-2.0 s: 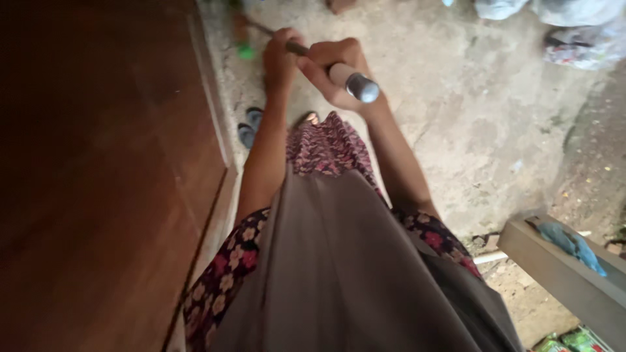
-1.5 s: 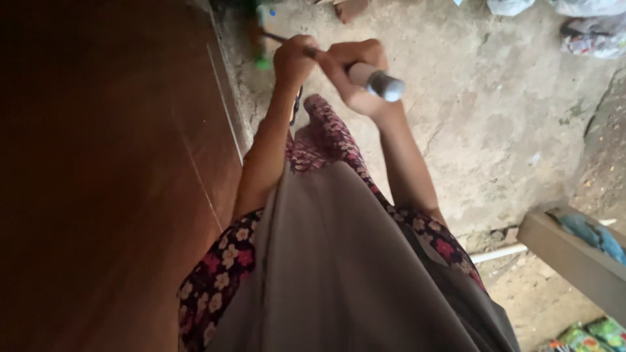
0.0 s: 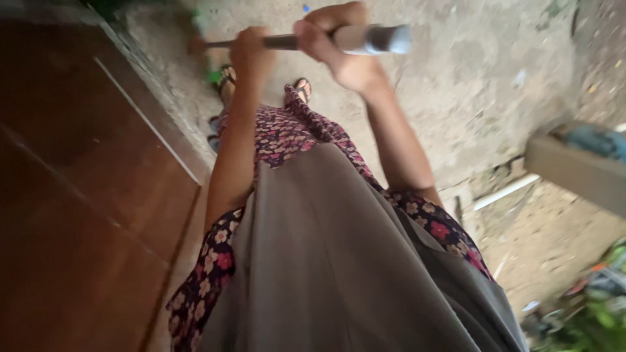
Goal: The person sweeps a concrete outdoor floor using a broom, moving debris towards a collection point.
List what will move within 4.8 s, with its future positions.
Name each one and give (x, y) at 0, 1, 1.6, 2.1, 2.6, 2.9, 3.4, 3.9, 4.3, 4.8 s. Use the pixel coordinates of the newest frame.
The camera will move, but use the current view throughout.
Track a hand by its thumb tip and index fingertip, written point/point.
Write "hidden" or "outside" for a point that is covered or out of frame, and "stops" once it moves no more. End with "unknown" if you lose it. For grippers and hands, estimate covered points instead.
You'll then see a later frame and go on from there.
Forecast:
long-handled broom with green and orange head: (279, 42) (295, 141) (306, 156) (358, 151) (385, 169) (362, 179) (383, 207) (381, 206) (399, 218) (391, 230)
left hand: (271, 38)/(270, 41) (286, 118)/(283, 114) (297, 124)/(297, 122) (338, 126)/(335, 124) (372, 136)/(370, 131) (345, 151)/(342, 149) (377, 178)/(377, 175) (370, 178)/(368, 177) (391, 184)/(387, 182) (384, 198)/(381, 194)
right hand: (298, 27)/(320, 57) (304, 175)/(314, 180) (328, 198)/(342, 202) (395, 194)/(396, 195) (385, 216)/(390, 217) (396, 214)/(398, 215) (393, 262)/(407, 262) (404, 248)/(411, 252) (422, 272)/(431, 271) (402, 281)/(411, 282)

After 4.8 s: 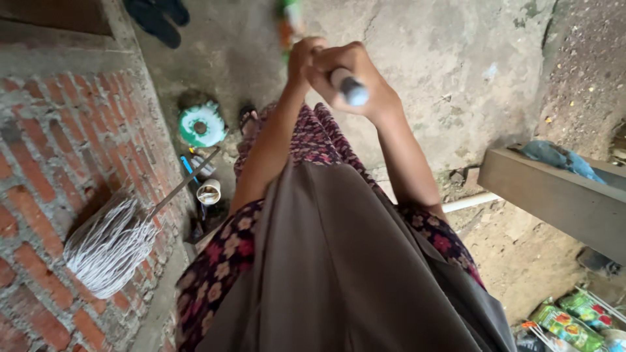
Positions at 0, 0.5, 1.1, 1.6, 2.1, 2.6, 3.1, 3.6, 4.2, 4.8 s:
long-handled broom with green and orange head: (319, 53) (238, 97) (265, 96) (344, 102) (331, 111) (378, 122) (363, 160) (353, 180) (396, 210) (387, 223)
left hand: (324, 49)/(322, 50) (237, 84)/(237, 81) (273, 80)/(274, 81) (346, 94)/(343, 93) (314, 93)/(314, 93) (369, 106)/(368, 101) (360, 143)/(359, 138) (339, 154)/(338, 150) (380, 180)/(377, 179) (379, 198)/(377, 192)
right hand: (309, 71)/(325, 85) (248, 112)/(267, 123) (259, 147)/(292, 144) (348, 123)/(367, 138) (367, 119)/(369, 134) (403, 148)/(404, 159) (379, 191)/(381, 197) (385, 207)/(386, 216) (424, 261)/(423, 257) (402, 270)/(408, 269)

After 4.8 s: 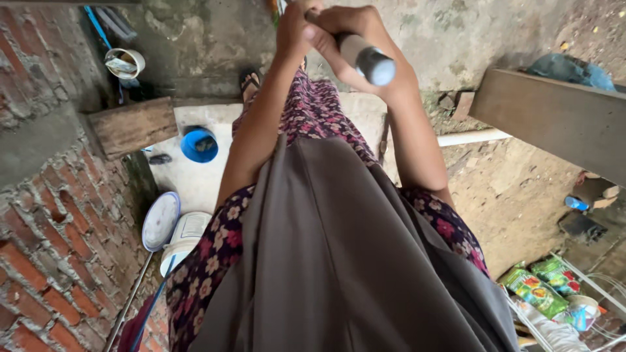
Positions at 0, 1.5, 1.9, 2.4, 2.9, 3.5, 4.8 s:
long-handled broom with green and orange head: (313, 17) (331, 94) (314, 100) (347, 121) (294, 152) (340, 166) (369, 89)
left hand: (317, 16)/(316, 9) (329, 76)/(327, 76) (301, 80)/(299, 75) (326, 96)/(324, 97) (285, 125)/(285, 125) (324, 137)/(322, 140) (371, 75)/(364, 72)
right hand: (306, 32)/(324, 51) (340, 121)/(347, 130) (342, 136)/(344, 141) (321, 152)/(341, 159) (316, 183)/(323, 190) (370, 210)/(369, 213) (364, 124)/(376, 133)

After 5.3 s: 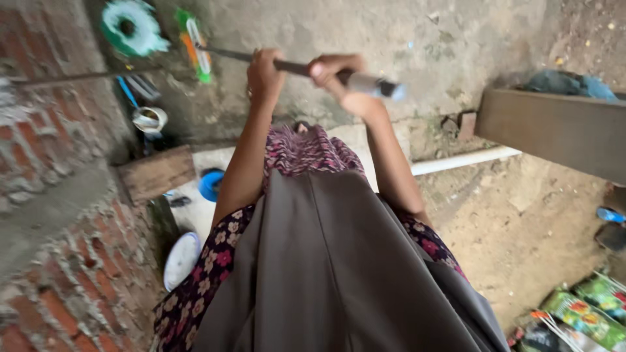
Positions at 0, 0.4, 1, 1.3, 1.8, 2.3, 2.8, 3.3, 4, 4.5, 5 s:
long-handled broom with green and orange head: (291, 67) outside outside outside outside outside outside hidden hidden outside outside
left hand: (283, 56)/(283, 56) outside outside outside outside outside outside outside outside outside outside
right hand: (313, 67)/(316, 79) outside outside outside outside unknown

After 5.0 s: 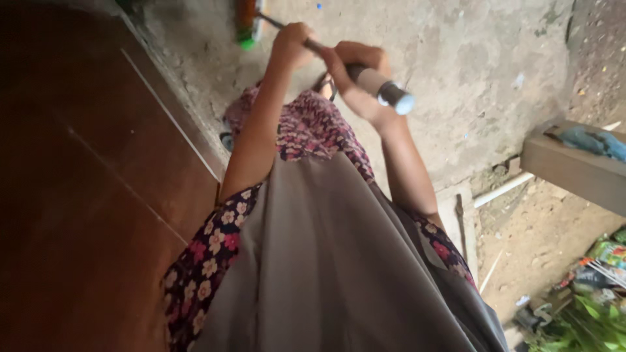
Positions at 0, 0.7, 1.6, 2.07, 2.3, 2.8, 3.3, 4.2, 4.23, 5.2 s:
long-handled broom with green and orange head: (315, 47) (363, 56) (396, 58) (379, 47) (403, 43) (352, 38) (249, 30) (251, 25) (253, 26) (201, 40)
left hand: (317, 48)/(312, 46) (352, 56)/(347, 51) (389, 46)/(386, 44) (348, 42)/(345, 45) (378, 33)/(374, 37) (349, 30)/(347, 29) (263, 24)/(260, 24) (259, 17)/(262, 20) (261, 19)/(263, 21) (210, 23)/(209, 25)
right hand: (326, 51)/(333, 71) (395, 56)/(395, 74) (410, 49)/(419, 69) (442, 33)/(439, 60) (452, 40)/(451, 57) (379, 52)/(402, 56) (261, 65)/(283, 57) (233, 7)/(258, 36) (235, 8)/(260, 37) (181, 43)/(217, 60)

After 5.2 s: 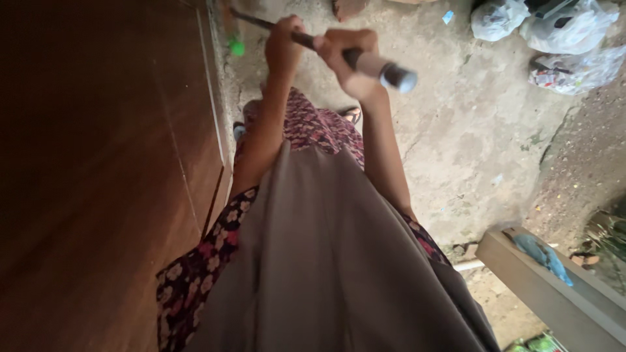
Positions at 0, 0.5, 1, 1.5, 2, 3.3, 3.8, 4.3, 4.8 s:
long-handled broom with green and orange head: (303, 39) (289, 39) (314, 39) (357, 44) (401, 65) (467, 111) (406, 106) (401, 110) (346, 117)
left hand: (303, 27)/(301, 28) (297, 31)/(292, 33) (322, 31)/(319, 34) (345, 39)/(342, 39) (382, 64)/(379, 64) (455, 104)/(448, 104) (384, 83)/(383, 86) (394, 95)/(393, 96) (349, 104)/(346, 102)
right hand: (316, 37)/(330, 63) (294, 46)/(313, 66) (327, 42)/(334, 64) (398, 28)/(395, 59) (446, 56)/(434, 83) (489, 131)/(497, 140) (449, 128)/(457, 142) (415, 142)/(431, 151) (347, 142)/(357, 154)

